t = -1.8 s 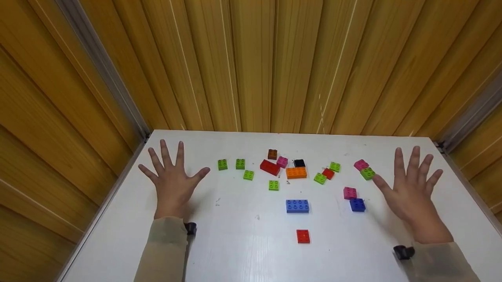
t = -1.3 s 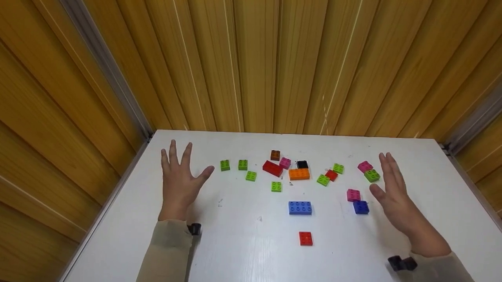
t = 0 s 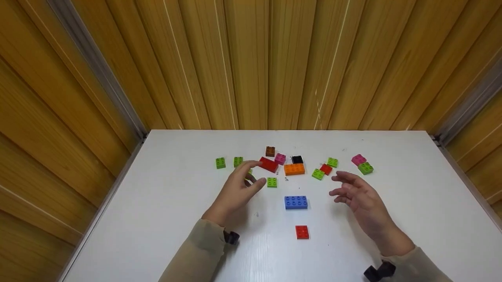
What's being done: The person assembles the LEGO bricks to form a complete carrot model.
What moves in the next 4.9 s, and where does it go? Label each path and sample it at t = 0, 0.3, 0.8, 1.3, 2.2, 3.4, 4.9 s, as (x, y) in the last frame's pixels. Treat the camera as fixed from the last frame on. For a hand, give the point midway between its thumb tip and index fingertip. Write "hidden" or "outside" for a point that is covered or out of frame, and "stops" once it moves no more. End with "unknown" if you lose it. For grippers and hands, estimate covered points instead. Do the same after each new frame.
long light blue LEGO brick: (296, 202) (296, 202) (296, 202) (296, 202) (296, 203) (301, 214) (303, 221)
left hand: (269, 173) (280, 184) (293, 192) (293, 202) (294, 206) (295, 218) (301, 227)
right hand: (343, 181) (328, 198) (314, 215) (310, 227) (309, 233) (310, 229) (309, 225)

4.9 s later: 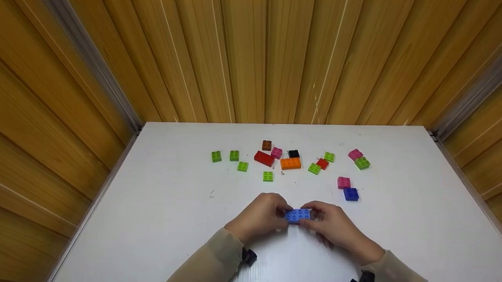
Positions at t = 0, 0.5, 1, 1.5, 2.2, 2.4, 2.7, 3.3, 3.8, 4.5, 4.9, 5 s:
long light blue LEGO brick: (298, 215) (299, 215) (299, 216) (299, 215) (298, 217) (299, 217) (299, 217) (299, 217) (298, 216) (294, 206) stops
left hand: (296, 221) (296, 220) (295, 220) (295, 221) (301, 221) (301, 221) (302, 221) (300, 221) (300, 222) (297, 210) stops

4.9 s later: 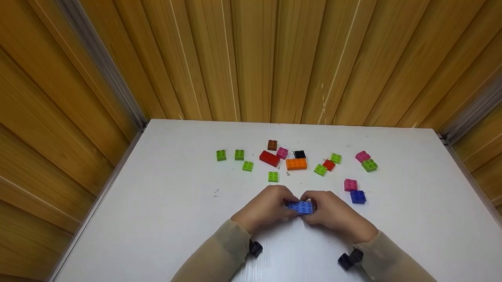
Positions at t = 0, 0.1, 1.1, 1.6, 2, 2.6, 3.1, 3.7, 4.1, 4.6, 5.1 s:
long red LEGO brick: (270, 158) (270, 158) (270, 158) (270, 158) (270, 158) (270, 158) (270, 158) (271, 161) (270, 163) (274, 171) (284, 195)
left hand: (304, 212) (304, 212) (304, 212) (307, 214) (305, 213) (278, 166) (273, 159) (271, 161) (271, 166) (275, 177) (285, 198)

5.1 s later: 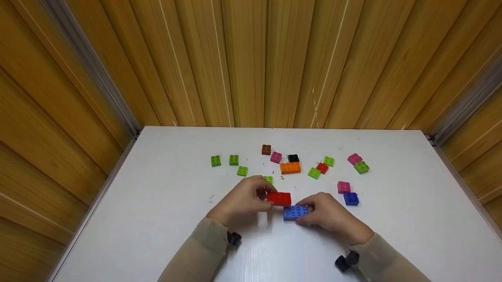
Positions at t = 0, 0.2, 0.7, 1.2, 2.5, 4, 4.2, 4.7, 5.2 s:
long red LEGO brick: (278, 199) (282, 203) (283, 206) stops
left hand: (280, 202) (282, 207) (284, 211) (289, 213) stops
right hand: (299, 219) (299, 220) (299, 219) (299, 219) (298, 220) (298, 219) (299, 216) (306, 175) (303, 171)

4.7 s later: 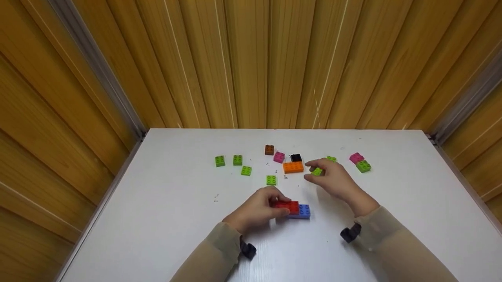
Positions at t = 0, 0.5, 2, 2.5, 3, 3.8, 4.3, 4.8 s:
long orange LEGO brick: (293, 167) (293, 167) (296, 174) (308, 175) (314, 187) (312, 207) stops
right hand: (309, 173) (306, 170) (306, 178) (320, 178) (327, 191) (323, 210) (317, 209) (311, 209)

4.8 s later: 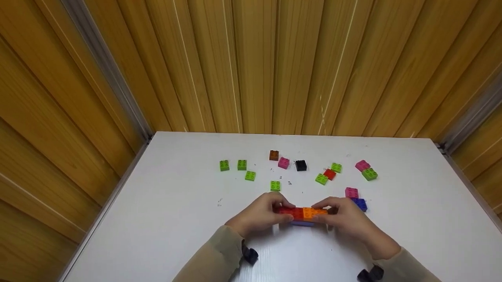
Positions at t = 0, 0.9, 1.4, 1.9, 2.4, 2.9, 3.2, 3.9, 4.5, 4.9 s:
small square green LEGO brick: (224, 165) (224, 165) (224, 165) (224, 165) (225, 165) (226, 163) (232, 161) (251, 170) (267, 184) (275, 194)
left hand: (299, 216) (299, 217) (279, 193) (229, 161) (227, 166) (229, 165) (236, 165) (255, 175) (272, 187) (279, 197)

